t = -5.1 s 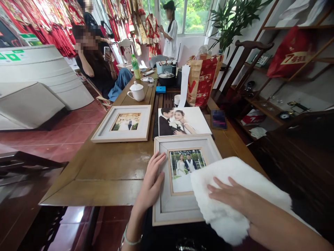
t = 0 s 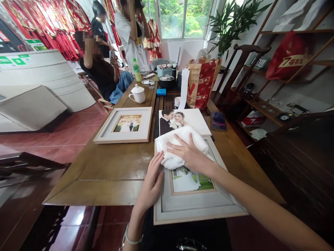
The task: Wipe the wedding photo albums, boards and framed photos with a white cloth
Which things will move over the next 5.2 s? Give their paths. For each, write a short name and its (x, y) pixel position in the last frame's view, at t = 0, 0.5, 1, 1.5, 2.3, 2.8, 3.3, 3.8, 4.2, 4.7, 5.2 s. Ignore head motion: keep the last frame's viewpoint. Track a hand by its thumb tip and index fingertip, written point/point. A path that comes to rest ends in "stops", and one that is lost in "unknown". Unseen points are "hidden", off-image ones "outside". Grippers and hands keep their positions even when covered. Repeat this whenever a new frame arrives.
white cloth: (181, 146) (195, 190) (193, 155) (216, 169) (223, 170) (223, 176) (210, 144) (217, 198) (204, 153) (202, 150) (200, 148)
right hand: (189, 157)/(166, 151) (205, 217)/(173, 194) (197, 171)/(174, 155) (227, 188)/(197, 173) (236, 188)/(205, 169) (233, 193)/(204, 180) (207, 155)/(194, 142) (230, 215)/(200, 202) (210, 164)/(189, 153) unknown

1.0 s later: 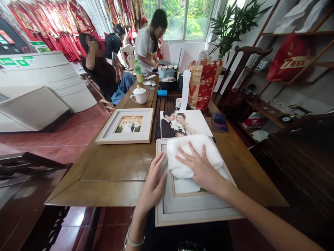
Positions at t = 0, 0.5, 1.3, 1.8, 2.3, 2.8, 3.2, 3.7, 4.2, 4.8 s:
white cloth: (194, 156) (217, 170) (224, 172) (224, 178) (212, 146) (219, 200) (205, 154) (203, 152) (201, 149) (208, 171)
right hand: (199, 172)/(175, 156) (229, 190)/(198, 175) (237, 189)/(207, 170) (235, 195)/(205, 181) (209, 156)/(195, 143) (232, 217)/(202, 204) (211, 165)/(190, 155) unknown

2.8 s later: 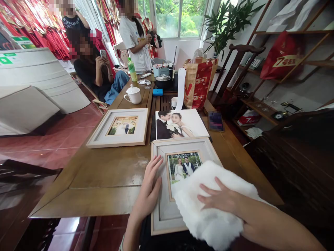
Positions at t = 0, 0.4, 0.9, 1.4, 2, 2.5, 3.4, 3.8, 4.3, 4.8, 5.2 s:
white cloth: (217, 204) (202, 155) (200, 153) (197, 151) (205, 173) (181, 147) (202, 206) (194, 153) (202, 207) (195, 153) (208, 202)
right hand: (230, 222)/(200, 209) (208, 167)/(187, 156) unknown

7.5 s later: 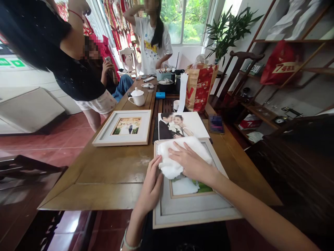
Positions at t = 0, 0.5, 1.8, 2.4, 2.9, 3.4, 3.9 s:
white cloth: (183, 156) (189, 150) (198, 186) (212, 151) (223, 199) (190, 178) (217, 168)
right hand: (189, 165)/(170, 158) (193, 159)/(176, 156) (205, 205)/(179, 195) (224, 166)/(200, 151) (242, 215)/(209, 198) (194, 200)/(170, 184) (232, 186)/(204, 171)

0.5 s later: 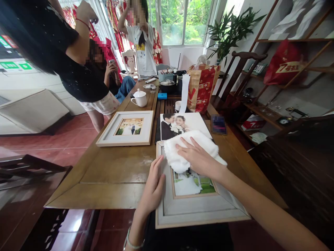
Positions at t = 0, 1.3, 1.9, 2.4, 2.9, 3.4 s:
white cloth: (191, 151) (200, 187) (215, 152) (226, 200) (192, 179) (220, 169)
right hand: (195, 159)/(177, 156) (207, 205)/(181, 195) (226, 167)/(202, 152) (245, 217)/(211, 199) (197, 200)/(172, 184) (235, 187)/(206, 171)

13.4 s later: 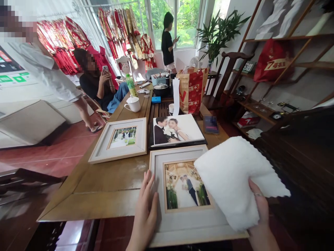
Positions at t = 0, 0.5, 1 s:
white cloth: (237, 180) (233, 171) hidden
framed wedding photo with golden backdrop: (188, 188) (186, 180) (186, 180)
left hand: (157, 192)/(156, 174) (162, 190)/(167, 174) (161, 189)/(166, 174)
right hand: (243, 176)/(234, 169) (241, 168)/(238, 160) unknown

